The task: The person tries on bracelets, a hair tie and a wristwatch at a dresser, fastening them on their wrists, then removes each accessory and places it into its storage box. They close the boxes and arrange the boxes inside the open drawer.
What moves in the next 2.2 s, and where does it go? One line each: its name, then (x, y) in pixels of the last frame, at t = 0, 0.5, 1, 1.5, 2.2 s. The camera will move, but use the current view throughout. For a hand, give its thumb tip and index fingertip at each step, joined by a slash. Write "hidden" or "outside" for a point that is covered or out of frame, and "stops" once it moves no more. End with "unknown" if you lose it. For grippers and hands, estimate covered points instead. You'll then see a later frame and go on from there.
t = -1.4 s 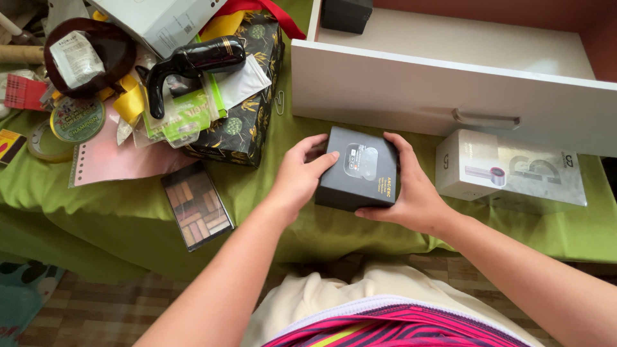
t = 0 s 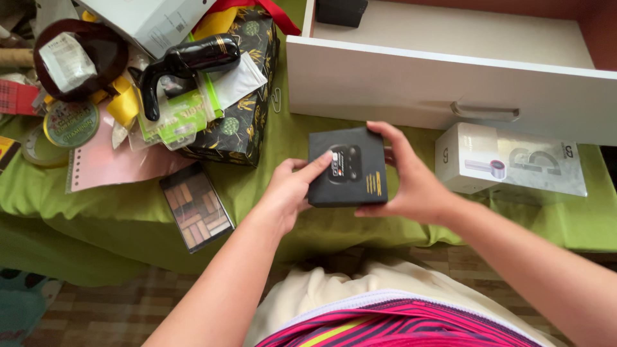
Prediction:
black square box with earbuds picture and gold text: (347, 167) (397, 20) outside (387, 18) (380, 12)
left hand: (326, 156)/(311, 164) (369, 24)/(369, 38) outside/(372, 1) (372, 16)/(358, 35) (365, 11)/(353, 20)
right hand: (360, 215)/(369, 122) (427, 62)/(410, 42) outside (413, 5)/(406, 16) (402, 10)/(397, 21)

